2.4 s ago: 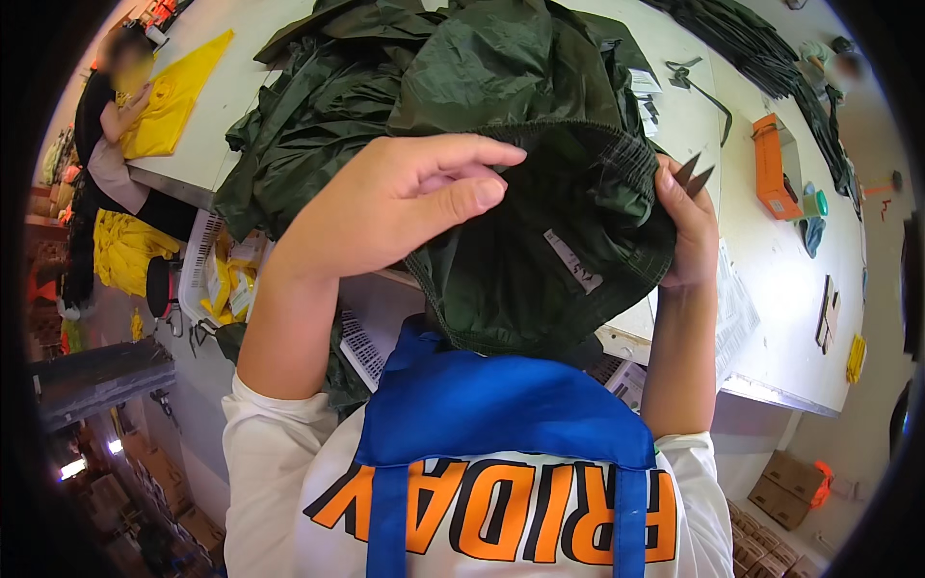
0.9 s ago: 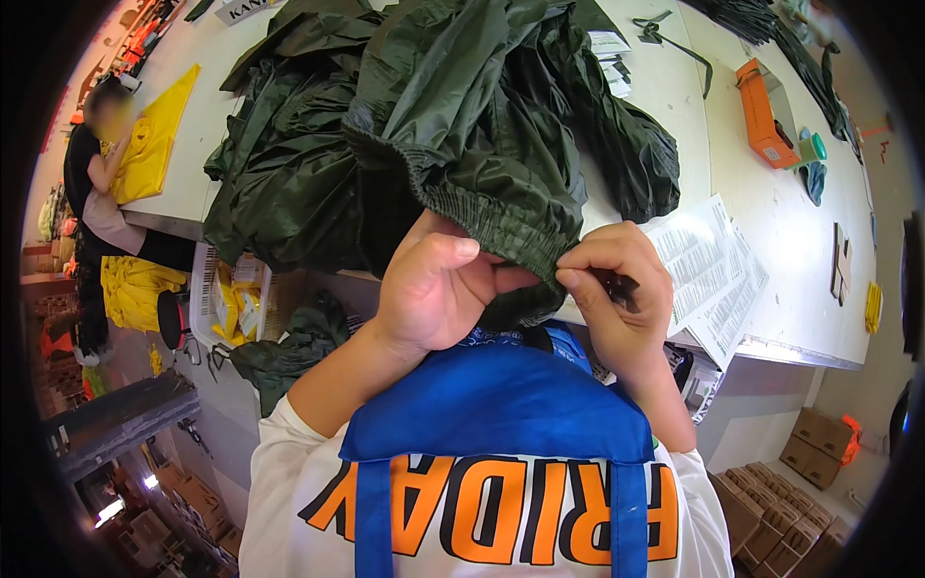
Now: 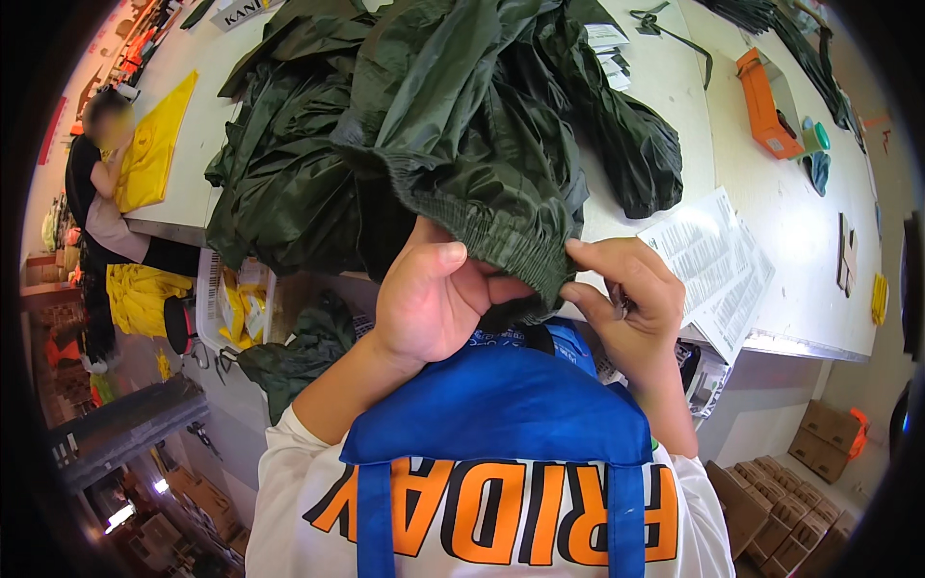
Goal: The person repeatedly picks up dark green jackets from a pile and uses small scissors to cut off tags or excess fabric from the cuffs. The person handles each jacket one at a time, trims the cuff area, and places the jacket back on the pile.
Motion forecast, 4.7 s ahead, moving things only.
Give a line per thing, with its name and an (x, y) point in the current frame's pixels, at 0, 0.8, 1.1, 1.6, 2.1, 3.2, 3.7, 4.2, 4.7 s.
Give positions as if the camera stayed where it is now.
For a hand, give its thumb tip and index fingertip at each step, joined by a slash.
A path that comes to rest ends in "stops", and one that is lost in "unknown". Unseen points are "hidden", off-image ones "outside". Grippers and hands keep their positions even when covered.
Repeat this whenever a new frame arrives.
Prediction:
small thread snips: (619, 298) (598, 286) (585, 284) (588, 289) (576, 301) (597, 295) (680, 255) (636, 275) (622, 258)
dark green garment with elastic band: (470, 152) (467, 154) (468, 152) (467, 151) (469, 147) (484, 140) (497, 147) (499, 143) (499, 137)
left hand: (442, 240)/(497, 189) (515, 249)/(530, 233) (523, 254)/(535, 237) (522, 249)/(535, 226) (530, 248)/(538, 214) (549, 279)/(556, 229) (553, 259)/(561, 229) (582, 245)/(591, 238) (578, 240)/(585, 238)
right hand: (563, 290)/(578, 260) (582, 306)/(605, 270) (575, 303)/(596, 274) (570, 309)/(592, 277) (557, 301)/(576, 254) (592, 269)/(618, 238) (634, 253)/(618, 229) (620, 289)/(644, 262) (598, 282)/(630, 247)

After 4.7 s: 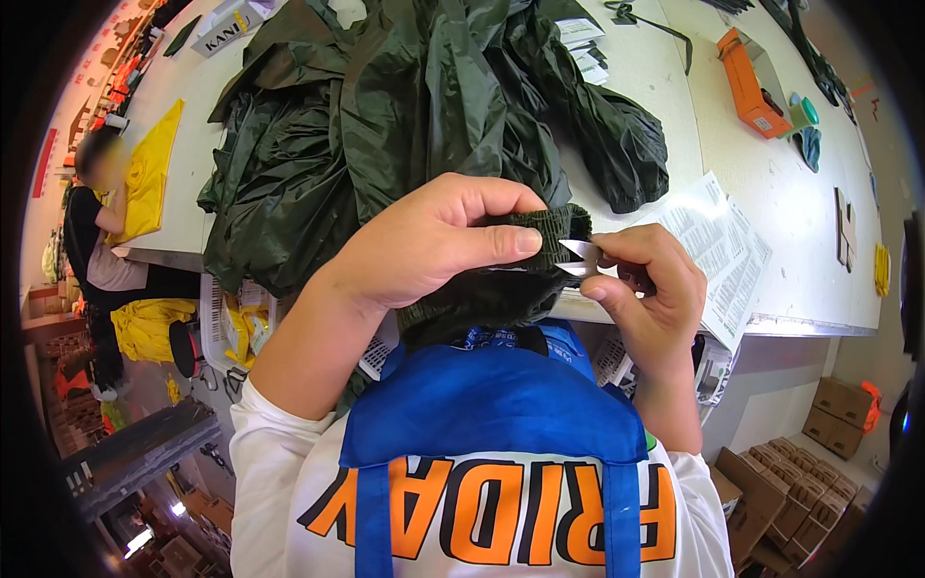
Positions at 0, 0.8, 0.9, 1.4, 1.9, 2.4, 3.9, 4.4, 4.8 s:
small thread snips: (596, 260) (573, 252) (572, 256) (568, 255) (578, 274) (650, 252) (579, 301) (640, 248) (584, 257)
dark green garment with elastic band: (455, 152) (440, 157) (440, 157) (438, 155) (438, 158) (435, 162) (435, 148) (426, 153) (430, 159)
left hand: (542, 247)/(552, 244) (533, 255)/(539, 258) (528, 254)/(535, 255) (518, 252)/(526, 252) (516, 258)/(524, 248) (511, 265)/(521, 245) (512, 253)/(525, 252) (503, 241)/(516, 244) (510, 243)/(524, 250)
right hand: (572, 286)/(603, 247) (560, 275)/(589, 241) (562, 281)/(589, 246) (555, 282)/(585, 245) (562, 266)/(562, 229) (640, 256)/(646, 214) (568, 283)/(557, 251) (609, 246)/(619, 216) (579, 275)/(593, 228)

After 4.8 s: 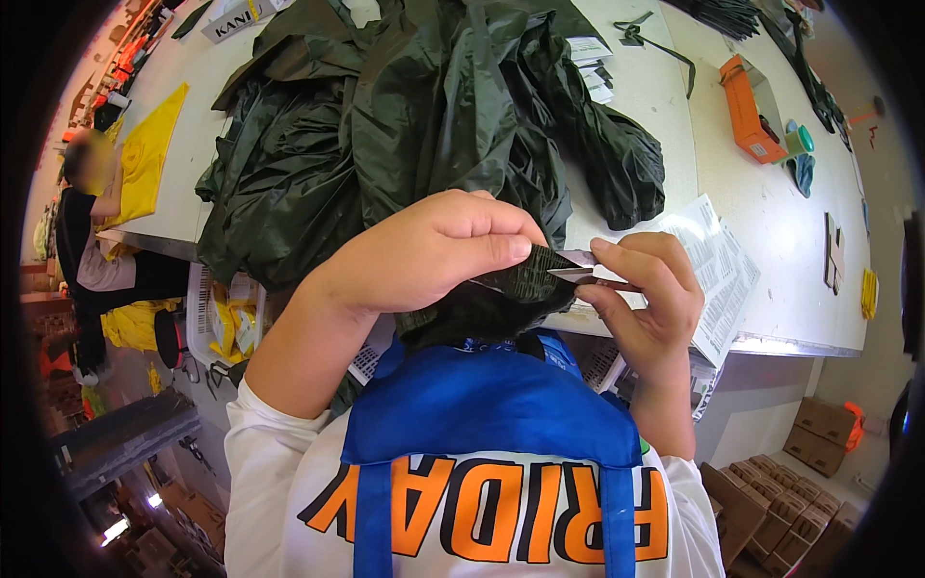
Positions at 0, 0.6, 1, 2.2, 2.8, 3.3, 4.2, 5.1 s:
small thread snips: (593, 270) (574, 271) (576, 276) (579, 273) (643, 254) (562, 252) (549, 245) (619, 229)
dark green garment with elastic band: (455, 166) (457, 169) (457, 163) (455, 140) (471, 131) (502, 171) (485, 145) (351, 136)
left hand: (528, 252)/(538, 260) (530, 260)/(538, 262) (532, 255)/(545, 260) (540, 226)/(521, 243) (526, 214)/(512, 230) (487, 158)/(492, 142) (497, 259)/(512, 234) (110, 192)/(107, 167)
right hand: (585, 286)/(605, 244) (584, 289)/(597, 255) (579, 294)/(598, 257) (575, 291)/(598, 256) (618, 281)/(642, 241) (578, 253)/(563, 231) (532, 272)/(573, 236) (601, 234)/(603, 206)

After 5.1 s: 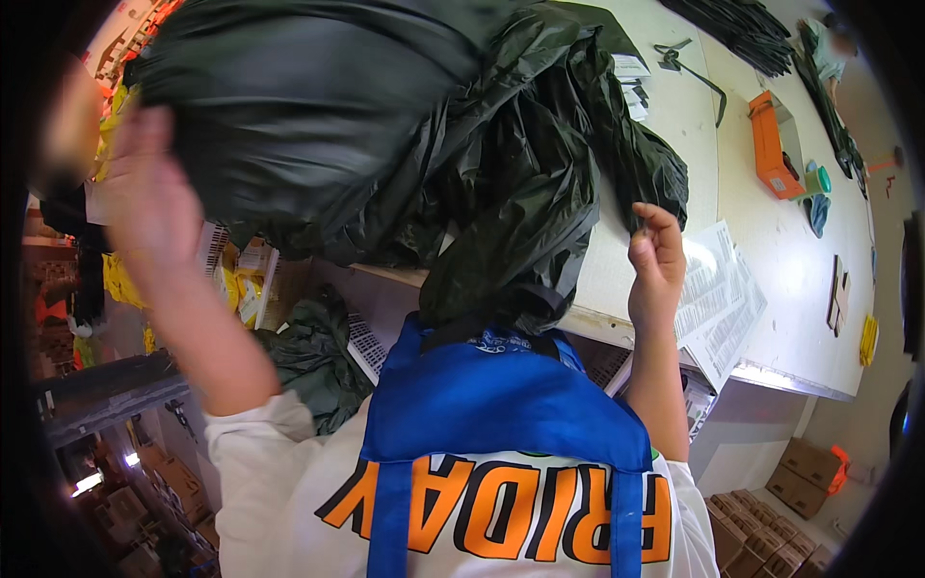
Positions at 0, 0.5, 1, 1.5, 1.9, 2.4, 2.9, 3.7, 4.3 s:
small thread snips: (645, 231) (542, 263) (433, 227) (317, 214) (417, 202) hidden hidden (226, 222) (239, 243)
dark green garment with elastic band: (390, 116) (310, 88) (183, 83) (183, 65) (180, 99) stops
dark green garment with elastic band: hidden (376, 166) (376, 166) (377, 156) (415, 206) (478, 210) (416, 195) (309, 165) (311, 154)
left hand: (143, 126)/(143, 103) (199, 208)/(180, 203) unknown
right hand: (628, 233)/(630, 209) (529, 269)/(517, 265) (436, 233)/(419, 218) (329, 219)/(314, 192) (402, 211)/(402, 210) (502, 149)/(485, 146) (461, 127)/(462, 122) (220, 245)/(230, 174) (259, 218)/(233, 200)

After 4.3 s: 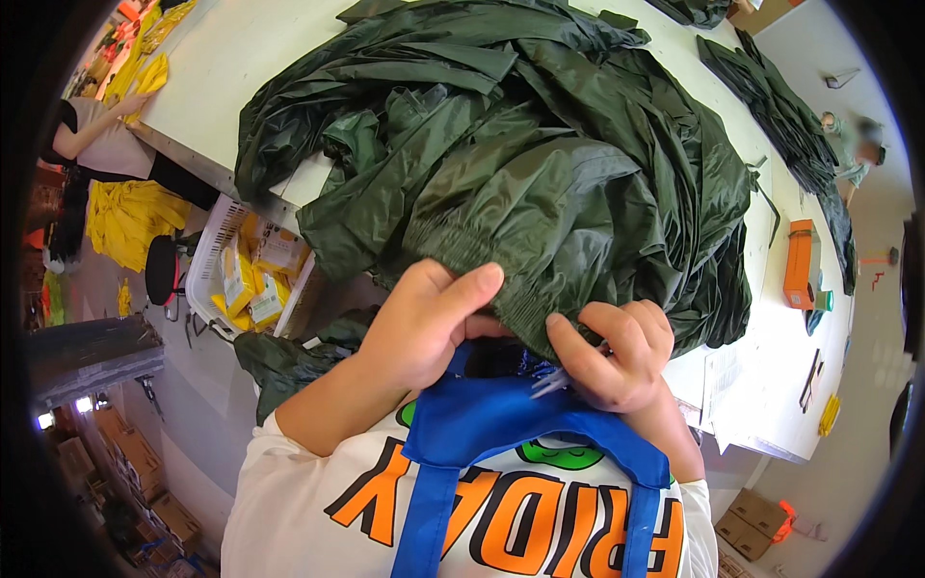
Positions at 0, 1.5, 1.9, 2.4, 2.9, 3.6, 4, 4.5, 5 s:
small thread snips: (561, 379) (613, 320) (601, 315) (599, 319) (650, 313) (685, 326) (642, 346) (646, 325) (631, 328)
dark green garment with elastic band: (542, 224) (513, 220) (510, 216) (507, 218) (534, 229) (572, 275) (584, 269) (585, 273) (587, 280)
left hand: (490, 271)/(526, 270) (543, 302)/(556, 259) (540, 303)/(554, 262) (542, 304)/(554, 262) (575, 417)/(600, 375) (578, 303)/(588, 261) (599, 305)/(592, 269) (593, 305)/(589, 279) (594, 313)/(593, 289)
right hand: (571, 343)/(560, 319) (600, 341)/(616, 304) (591, 340)/(607, 301) (588, 339)/(605, 308) (612, 311)/(626, 291) (638, 325)/(662, 293) (622, 323)/(631, 314) (633, 345)/(660, 305) (632, 348)/(654, 314)

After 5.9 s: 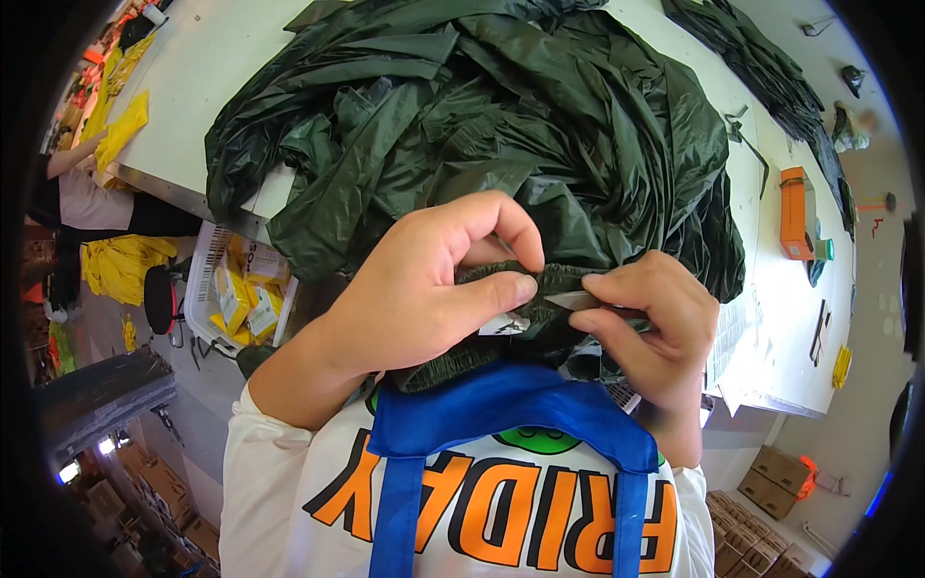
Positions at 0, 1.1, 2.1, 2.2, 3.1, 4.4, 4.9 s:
small thread snips: (581, 301) (598, 304) (617, 293) (648, 274) (755, 259) (739, 288) (758, 234)
dark green garment with elastic band: (549, 253) (549, 256) (543, 264) (536, 263) (433, 163) (426, 84) (426, 84)
left hand: (524, 297)/(521, 263) (527, 293)/(517, 245) (523, 296)/(521, 238) (519, 305)/(524, 244) (193, 49)/(225, 24) (566, 322)/(591, 256) (556, 272)/(565, 258)
right hand: (580, 321)/(602, 282) (585, 328)/(609, 284) (593, 321)/(622, 278) (589, 315)/(623, 239) (731, 251)/(709, 210) (713, 291)/(706, 272) (743, 237)/(733, 236)

